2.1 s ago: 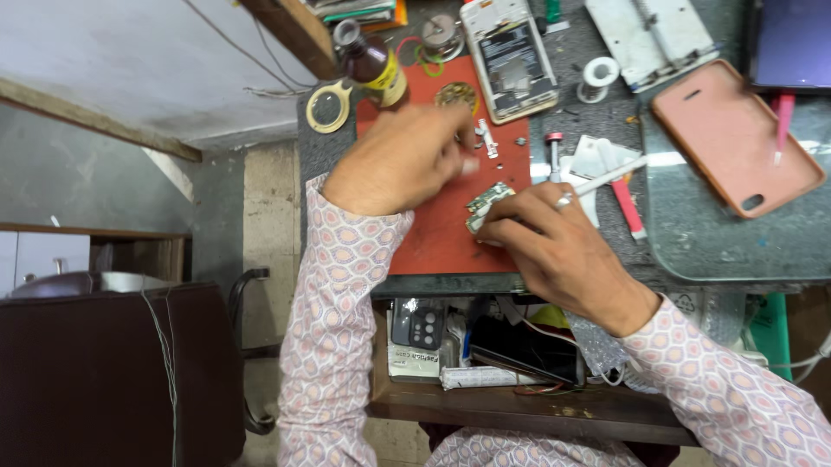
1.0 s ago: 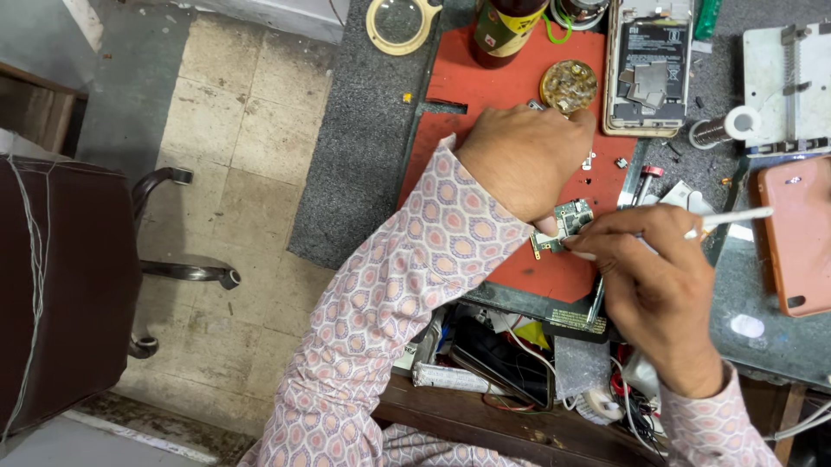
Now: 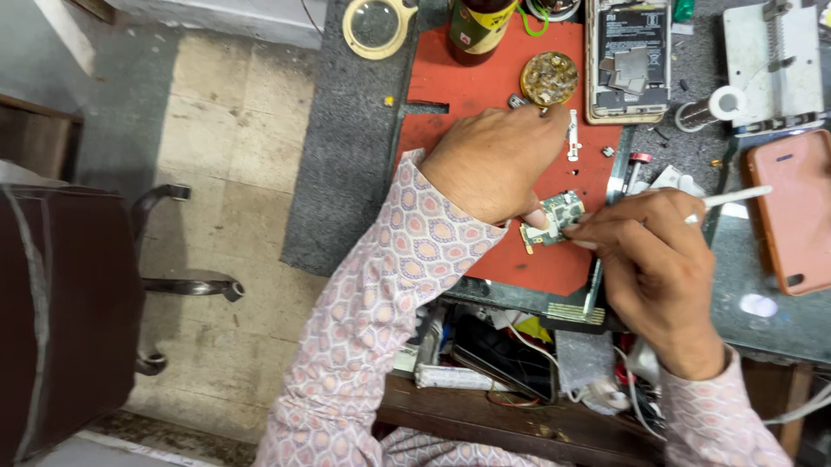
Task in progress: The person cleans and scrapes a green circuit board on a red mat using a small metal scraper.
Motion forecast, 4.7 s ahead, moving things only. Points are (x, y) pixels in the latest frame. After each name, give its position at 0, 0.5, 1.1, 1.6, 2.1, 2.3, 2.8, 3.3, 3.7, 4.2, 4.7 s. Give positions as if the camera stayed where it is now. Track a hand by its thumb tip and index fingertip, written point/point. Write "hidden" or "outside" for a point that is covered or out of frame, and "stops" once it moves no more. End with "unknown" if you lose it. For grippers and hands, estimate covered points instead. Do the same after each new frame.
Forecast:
white long-handled scraper tool: (675, 209) (646, 209) (647, 213) (641, 206) (646, 209) (639, 207) (633, 208) (645, 209) (644, 206) (640, 219) (648, 204)
right hand: (603, 233)/(579, 230) (566, 245)/(547, 243) (564, 245)/(542, 243) (570, 238)/(538, 236) (565, 227)/(547, 228) (569, 239)/(539, 241) (554, 246)/(530, 241) (567, 237)/(541, 234) (572, 247)/(545, 243) (551, 241)/(537, 238) (574, 232)/(553, 228)

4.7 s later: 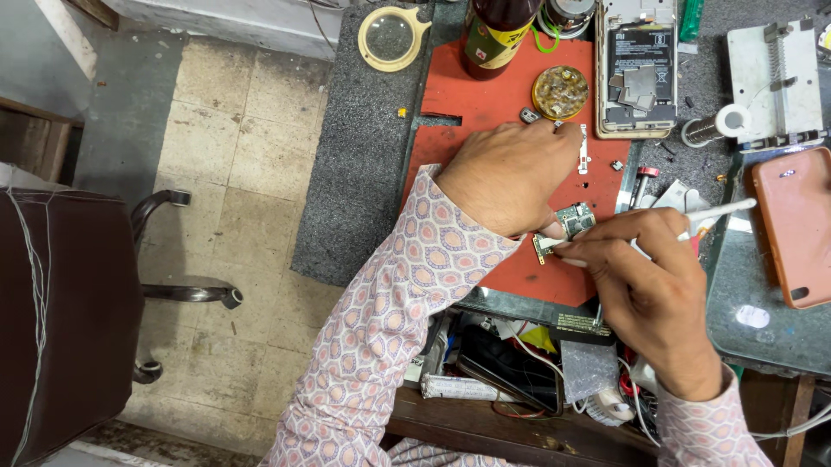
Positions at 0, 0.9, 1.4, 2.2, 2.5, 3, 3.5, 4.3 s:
white long-handled scraper tool: (662, 224) (691, 220) (664, 227) (687, 218) (682, 219) (666, 226) (662, 238) (658, 230)
left hand: (550, 234)/(558, 151) (553, 236)/(557, 159) (547, 228)/(559, 141) (552, 234)/(565, 136) (552, 234)/(562, 143) (548, 229)/(567, 135) (550, 229)/(566, 140) (549, 226)/(561, 148)
right hand: (587, 249)/(567, 246) (620, 249)/(592, 240) (585, 257)/(562, 252) (618, 250)/(589, 243) (608, 254)/(583, 250) (590, 257)/(568, 251) (604, 264)/(568, 247) (596, 266)/(551, 248)

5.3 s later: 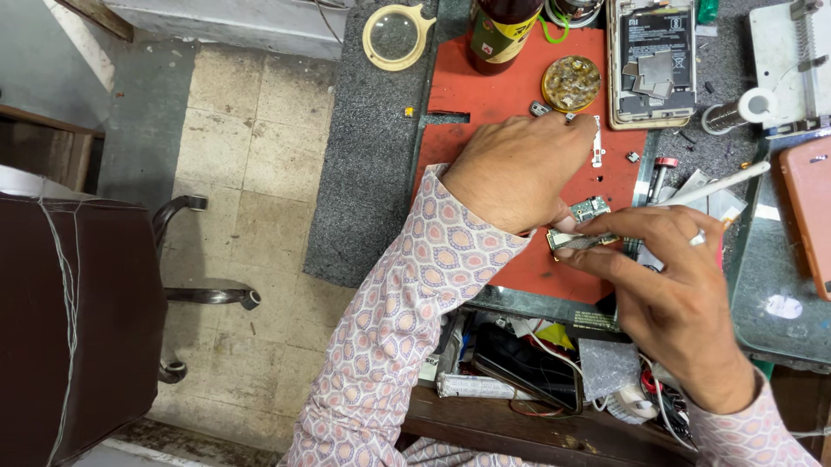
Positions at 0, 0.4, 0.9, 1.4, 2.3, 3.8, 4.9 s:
white long-handled scraper tool: (669, 204) (698, 219) (685, 226) (695, 224) (699, 226) (688, 217) (716, 209)
left hand: (562, 223)/(574, 140) (564, 224)/(574, 144) (564, 220)/(573, 146) (562, 221)/(575, 140) (560, 221)/(577, 138) (570, 228)/(565, 160) (566, 228)/(576, 139)
right hand: (624, 272)/(569, 258) (625, 252)/(579, 247) (606, 245)/(569, 242) (628, 258)/(583, 244) (626, 255)/(584, 247) (630, 269)/(581, 256) (654, 256)/(607, 241)

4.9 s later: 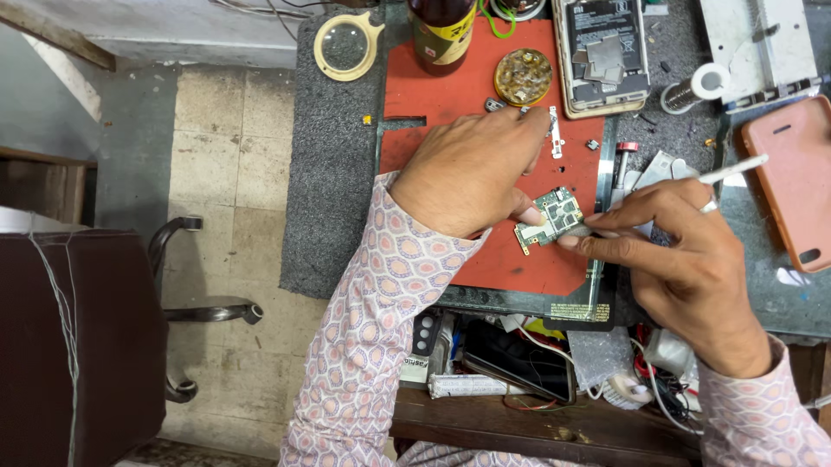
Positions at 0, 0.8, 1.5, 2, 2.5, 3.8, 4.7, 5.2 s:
white long-handled scraper tool: (675, 191) (653, 207) (650, 202) (644, 207) (660, 199) (650, 200) (658, 190) (648, 193)
right hand: (622, 242)/(571, 233) (598, 270)/(547, 249) (588, 243)/(567, 228) (584, 258)/(542, 247) (603, 235)/(566, 224) (590, 234)/(549, 232) (593, 235)/(560, 233) (587, 251)/(552, 247)

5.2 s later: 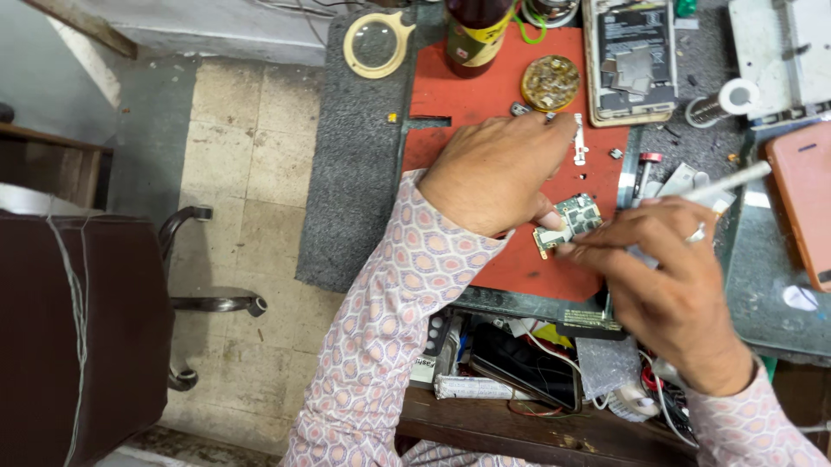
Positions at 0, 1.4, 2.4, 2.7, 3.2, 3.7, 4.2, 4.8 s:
white long-handled scraper tool: (675, 204) (679, 208) (674, 206) (677, 204) (696, 196) (692, 191) (697, 196) (709, 222)
left hand: (548, 223)/(557, 138) (552, 228)/(557, 135) (554, 227)/(546, 159) (555, 226)/(551, 156) stops
right hand: (609, 258)/(575, 252) (603, 246)/(573, 239) (600, 259)/(570, 249) (600, 262)/(572, 252) (631, 231)/(600, 230) (638, 237)/(604, 235) (617, 247)/(591, 233) (632, 248)/(596, 217)

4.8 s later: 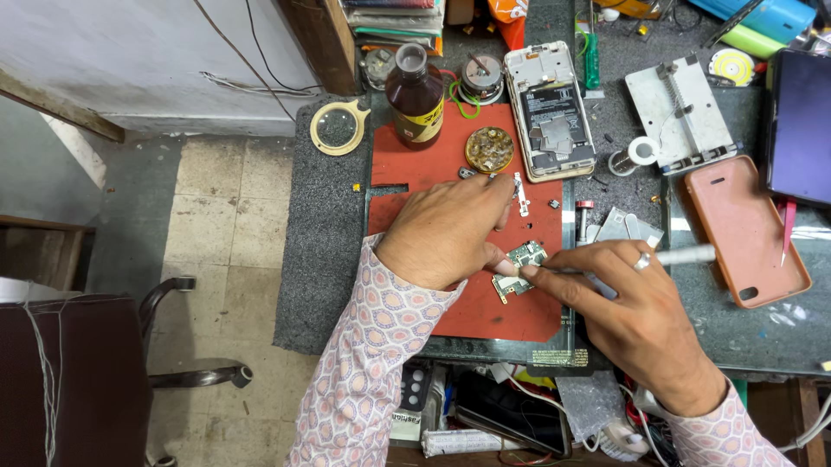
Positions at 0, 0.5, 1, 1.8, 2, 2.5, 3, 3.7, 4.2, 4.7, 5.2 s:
white long-handled scraper tool: (626, 263) (566, 308) (559, 320) (545, 305) (554, 308) (551, 307) (549, 309) (552, 314) (548, 300) (554, 314) (548, 299)
left hand: (508, 273)/(492, 217) (509, 276)/(492, 209) (509, 276)/(496, 197) (504, 279)/(493, 205) (504, 277)/(491, 209) (510, 286)/(500, 199) (506, 291)/(495, 205) (506, 287)/(499, 202) stops
right hand: (570, 291)/(533, 266) (566, 323)/(533, 275) (541, 349)/(542, 281) (554, 340)/(536, 287) (560, 341)/(543, 292) (558, 339)/(539, 288) (554, 340)/(535, 290) (555, 346)/(539, 294) (553, 334)/(540, 285) (556, 348)/(542, 294) (553, 334)/(541, 285)

